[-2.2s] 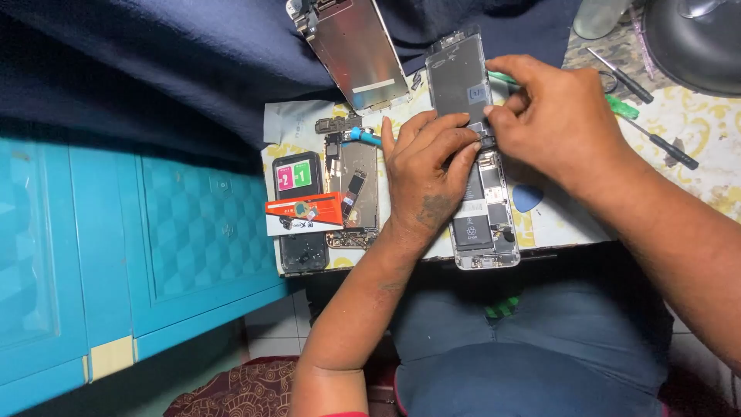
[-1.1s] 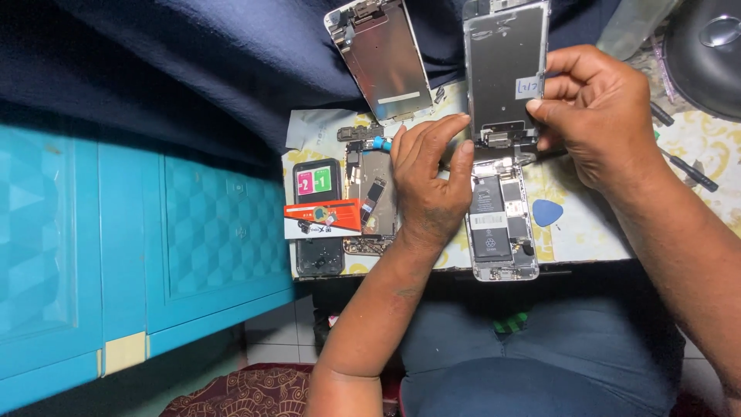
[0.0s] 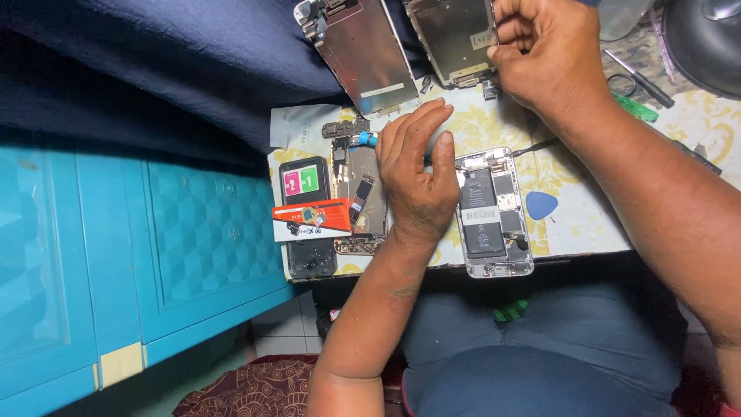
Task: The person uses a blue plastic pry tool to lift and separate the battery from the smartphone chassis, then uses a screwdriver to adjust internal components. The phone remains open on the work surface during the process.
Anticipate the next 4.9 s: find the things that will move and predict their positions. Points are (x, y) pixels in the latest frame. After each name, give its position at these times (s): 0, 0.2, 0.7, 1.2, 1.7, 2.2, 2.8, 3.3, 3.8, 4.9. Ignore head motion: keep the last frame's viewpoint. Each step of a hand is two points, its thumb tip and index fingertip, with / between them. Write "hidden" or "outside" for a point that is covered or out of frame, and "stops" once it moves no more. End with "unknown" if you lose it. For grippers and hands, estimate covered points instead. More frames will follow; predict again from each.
left hand: (443, 135)/(449, 113) (455, 137)/(465, 123) (459, 133)/(468, 120) (460, 134)/(468, 120) (456, 133)/(464, 117) (458, 134)/(465, 118) (464, 135)/(467, 118) (462, 135)/(464, 123) (452, 142)/(462, 133) (464, 168)/(466, 160)
right hand: (500, 47)/(486, 33) (496, 42)/(488, 26) (499, 40)/(490, 27) (499, 33)/(497, 26) (500, 35)/(494, 29) (498, 36)/(496, 20) (508, 54)/(499, 14) (506, 64)/(492, 39) (554, 138)/(541, 124) (546, 146)/(542, 146)

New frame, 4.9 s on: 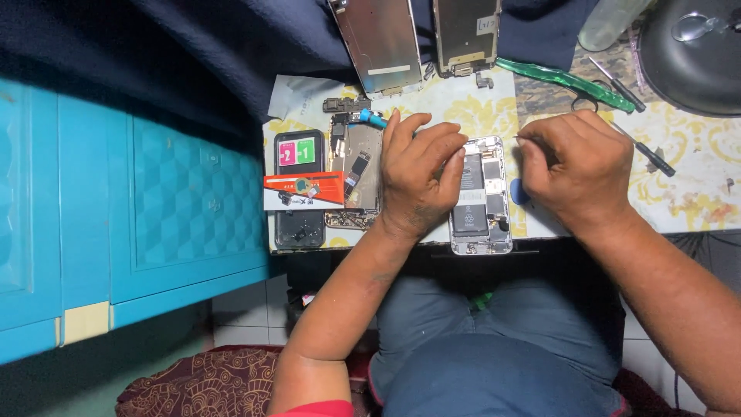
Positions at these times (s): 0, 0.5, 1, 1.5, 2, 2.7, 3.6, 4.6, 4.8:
thin black metal spudger: (523, 139) (524, 124) (522, 120) (529, 128) stops
tiny metal pin: (532, 204) (532, 204) (532, 204) (532, 204) (532, 204) (532, 204) (512, 171) stops
left hand: (459, 151)/(462, 144) (458, 149)/(465, 139) (448, 150)/(463, 134) (429, 145)/(448, 127) (427, 142)/(444, 123) (432, 146)/(449, 127) (444, 148)/(461, 141) (477, 194)/(475, 178) (481, 195)/(478, 175)
right hand: (531, 140)/(528, 140) (540, 125)/(525, 104) (543, 127)/(528, 121) (549, 130)/(538, 124) (566, 153)/(540, 157) (544, 145)/(546, 151) (520, 166)/(522, 168) (519, 166)/(535, 185) (522, 168)/(520, 172)

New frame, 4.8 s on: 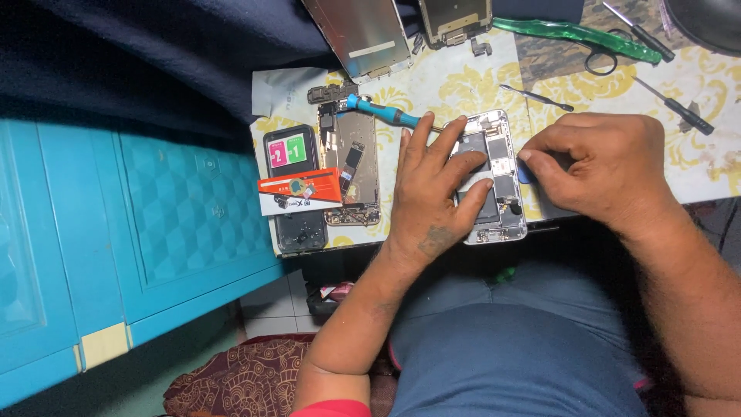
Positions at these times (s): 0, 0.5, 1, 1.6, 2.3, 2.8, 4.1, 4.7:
tiny metal pin: (518, 156) (522, 149) (523, 158) (496, 147) (500, 150) (497, 150) (510, 142) (517, 132)
right hand: (531, 146)/(529, 150) (536, 139)/(529, 140) (540, 151)/(527, 148) (505, 139)/(503, 134) (511, 137)/(508, 142) (509, 145)/(508, 141) (517, 126)/(526, 132) (526, 115)/(530, 119)

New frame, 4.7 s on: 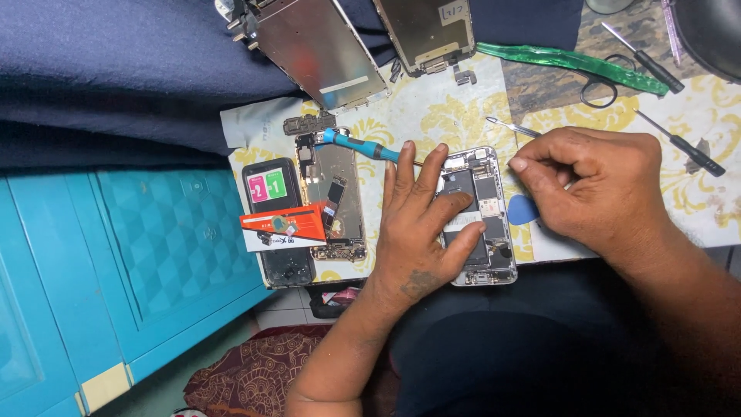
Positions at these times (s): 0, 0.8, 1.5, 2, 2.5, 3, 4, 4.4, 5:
blue triangular plastic pry pick: (521, 210) (521, 210) (524, 206) (518, 190) (510, 188) (507, 182) stops
tiny metal pin: (508, 167) (538, 225) (538, 225) (538, 225) (538, 225) (538, 225) (538, 225) hidden hidden
left hand: (482, 221)/(470, 204) (443, 218)/(443, 194) (487, 239)/(475, 193) (483, 235)/(478, 198) (482, 236)/(475, 205) (482, 237)/(471, 208) (476, 236)/(469, 201) (477, 234)/(470, 199) (469, 228)/(471, 198)
right hand: (516, 155)/(520, 160) (560, 136)/(555, 128) (533, 220)/(534, 188) (519, 196)/(542, 203) (512, 187)/(527, 193) (519, 185)/(518, 181) (515, 193)/(527, 200) (514, 187)/(527, 194) (511, 182)/(524, 197)

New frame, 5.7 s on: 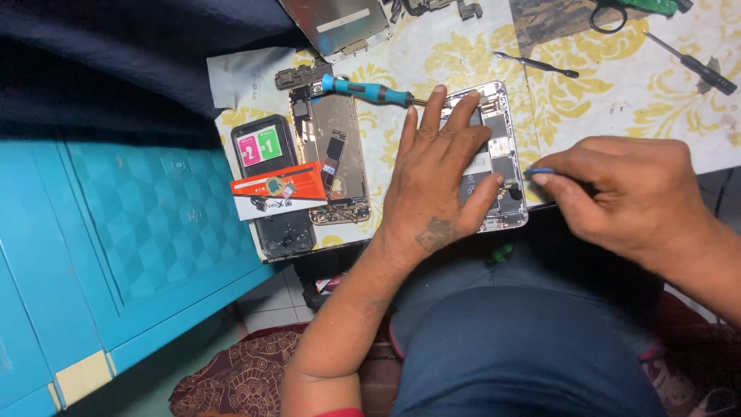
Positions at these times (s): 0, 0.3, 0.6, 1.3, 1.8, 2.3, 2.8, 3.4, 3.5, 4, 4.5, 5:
blue triangular plastic pry pick: (540, 173) (533, 187) (542, 188) (526, 192) (540, 196) (531, 190) (541, 177) (538, 182) (539, 181) (547, 187) (548, 213) (521, 232)
left hand: (496, 177)/(490, 139) (503, 194)/(506, 170) (502, 188)/(500, 186) (505, 189)/(505, 173) (502, 188)/(509, 180) (503, 189)/(501, 181) (489, 193)/(508, 186) (499, 187)/(517, 181) (502, 189)/(515, 163) (510, 196)/(505, 148) (512, 177)/(511, 122) (505, 160)/(521, 120)
right hand: (541, 172)/(540, 174) (536, 182)/(531, 183) (543, 182)/(540, 183) (528, 183)/(524, 186) (545, 188)/(536, 187) (543, 180)/(528, 182) (558, 172)/(538, 169) (556, 175)/(536, 173) (558, 176)/(538, 174) (551, 179)/(541, 179) (547, 206)/(539, 205) (529, 218)/(515, 225)

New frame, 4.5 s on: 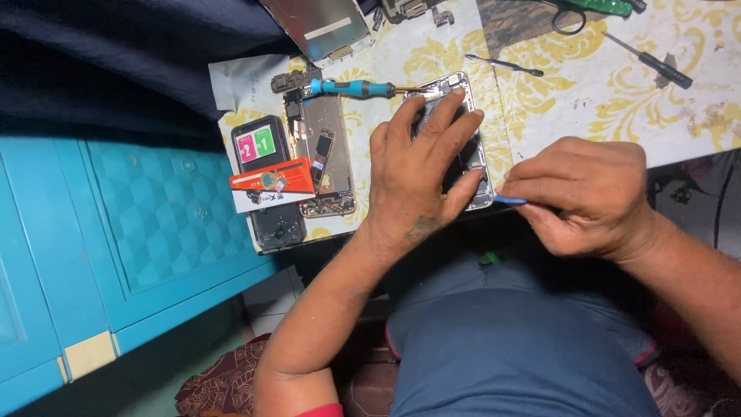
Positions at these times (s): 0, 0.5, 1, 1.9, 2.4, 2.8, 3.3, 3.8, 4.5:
blue triangular plastic pry pick: (509, 200) (487, 219) (488, 218) (496, 216) (515, 154) (499, 119) (487, 126) (485, 126) (503, 120)
left hand: (481, 168)/(475, 116) (477, 154)/(480, 113) (472, 147)/(480, 120) (473, 170)/(469, 142) (476, 172)/(464, 144) stops
right hand: (507, 193)/(502, 193) (493, 206)/(481, 212) (493, 208)/(484, 211) (499, 209)/(489, 209) (511, 155)/(514, 149) (506, 108)/(513, 123) (498, 115)/(536, 135) (500, 116)/(525, 139) (511, 107)/(541, 137)

